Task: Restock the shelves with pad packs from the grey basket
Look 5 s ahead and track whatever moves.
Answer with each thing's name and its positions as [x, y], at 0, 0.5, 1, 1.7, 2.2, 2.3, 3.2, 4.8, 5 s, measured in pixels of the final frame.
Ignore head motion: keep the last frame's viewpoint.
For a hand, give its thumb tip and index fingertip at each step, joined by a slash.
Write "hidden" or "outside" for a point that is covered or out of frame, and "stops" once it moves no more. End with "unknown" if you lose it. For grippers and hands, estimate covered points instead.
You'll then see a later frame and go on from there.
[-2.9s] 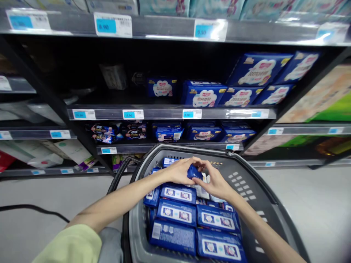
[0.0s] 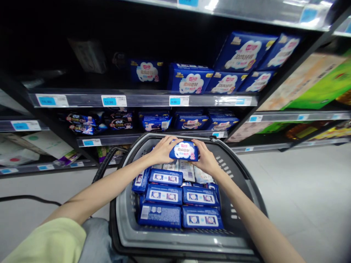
blue pad pack with cloud logo: [184, 150] [184, 151] [184, 151] [184, 151] [184, 151] [184, 151] [185, 147] [180, 140] [180, 140]
left hand: [174, 158]/[183, 141] [174, 157]/[183, 141] [174, 157]/[183, 141] [174, 157]/[183, 141] [174, 157]/[183, 142] [174, 157]/[183, 141] [184, 164]/[185, 136] [175, 151]/[173, 147] [175, 153]/[173, 147]
right hand: [191, 160]/[190, 140] [191, 160]/[190, 141] [191, 161]/[190, 141] [191, 160]/[190, 141] [191, 161]/[190, 141] [191, 161]/[190, 140] [190, 155]/[204, 129] [186, 158]/[195, 137] [186, 158]/[195, 137]

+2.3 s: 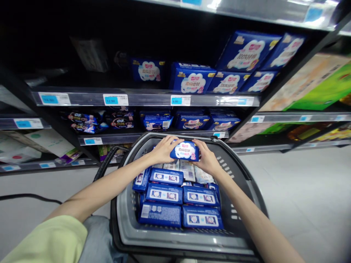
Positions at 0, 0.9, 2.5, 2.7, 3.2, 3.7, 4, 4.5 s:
blue pad pack with cloud logo: [185, 150] [186, 147] [181, 140] stops
left hand: [175, 157]/[184, 141] [185, 164]/[186, 136] [176, 150]/[174, 147] [175, 153]/[174, 147] [175, 152]/[173, 147] [175, 153]/[173, 147] [175, 153]/[172, 146] [175, 152]/[176, 146]
right hand: [192, 160]/[191, 140] [191, 154]/[205, 129] [187, 158]/[197, 137] [187, 158]/[196, 136] [187, 157]/[195, 137] [187, 157]/[196, 136] [187, 157]/[194, 137] [186, 158]/[192, 138]

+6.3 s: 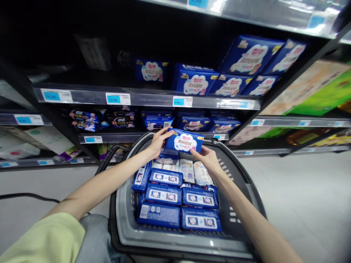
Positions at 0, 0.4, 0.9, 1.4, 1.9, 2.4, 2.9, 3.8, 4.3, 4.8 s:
blue pad pack with cloud logo: [185, 142] [186, 142] [179, 145] [180, 145] [186, 144] [187, 144] [187, 146] [191, 148] [197, 146] [196, 149]
left hand: [175, 131]/[174, 128] [175, 132]/[173, 129] [171, 131]/[171, 129] [172, 129]/[172, 129] [175, 133]/[176, 127] [178, 135]/[177, 129] [177, 135]/[175, 132] [179, 136]/[177, 133] [187, 150]/[185, 144] [187, 153]/[186, 143]
right hand: [190, 150]/[191, 147] [196, 146]/[193, 146] [186, 158]/[186, 153] [185, 159]/[188, 155] [189, 156]/[196, 153] [191, 156]/[197, 147] [198, 146]/[197, 143] unknown

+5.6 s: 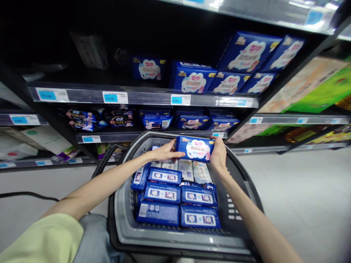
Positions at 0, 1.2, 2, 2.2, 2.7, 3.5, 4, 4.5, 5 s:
blue pad pack with cloud logo: [195, 148] [190, 142] [189, 140] [189, 140] [189, 140] [187, 135] stops
left hand: [185, 155]/[184, 145] [179, 140]/[178, 133] [173, 129]/[176, 144] [173, 130]/[174, 143] [174, 134]/[174, 141] [173, 133]/[171, 123] [172, 132]/[171, 123] [173, 132]/[171, 123] [174, 134]/[173, 123]
right hand: [219, 137]/[209, 138] [212, 141]/[205, 131] [199, 145]/[204, 131] [199, 145]/[204, 132] [198, 146]/[204, 132] [203, 141]/[205, 133] [203, 141]/[201, 134] [202, 143]/[204, 134] [206, 138]/[202, 136]

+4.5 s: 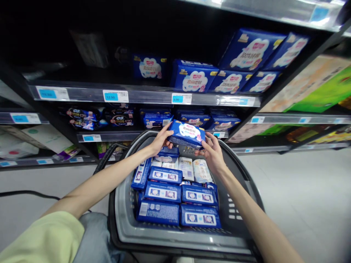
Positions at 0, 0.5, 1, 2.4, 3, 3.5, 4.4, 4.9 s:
blue pad pack with cloud logo: [187, 135] [188, 136] [195, 143] [183, 136] [134, 67] [152, 70] stops
left hand: [173, 131]/[172, 122] [174, 134]/[173, 122] [180, 140]/[179, 130] [174, 137]/[172, 125] [123, 63]/[121, 52] [144, 77]/[142, 55] [169, 159]/[174, 148] [171, 161]/[178, 146]
right hand: [203, 142]/[205, 133] [207, 137]/[203, 135] [210, 136]/[206, 143] [204, 139]/[201, 136] [202, 142]/[199, 140] [198, 145]/[197, 141] [193, 171]/[188, 163] [188, 168]/[185, 156]

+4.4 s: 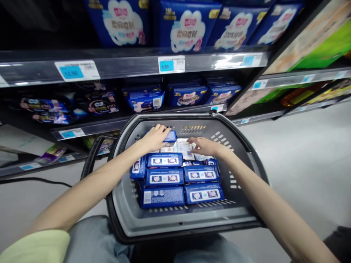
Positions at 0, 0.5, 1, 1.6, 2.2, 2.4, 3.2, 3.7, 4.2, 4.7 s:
blue pad pack with cloud logo: [166, 137] [168, 137] [177, 124] [183, 116] [183, 115] [188, 119] [189, 121] [188, 122] [186, 122] [185, 123]
left hand: [166, 143]/[170, 131] [168, 145]/[173, 128] [172, 128]/[168, 112] [166, 107]/[171, 116] [165, 113]/[164, 118] [172, 121]/[171, 122] [178, 125]/[170, 127] [175, 120]/[173, 125] stops
right hand: [192, 151]/[187, 144] [187, 149]/[182, 137] [183, 151]/[181, 141] [205, 116]/[196, 129] [205, 116]/[202, 125] [209, 114]/[210, 123] [215, 110]/[211, 124] [210, 113]/[209, 124] [208, 113]/[206, 124] [206, 115]/[204, 124]

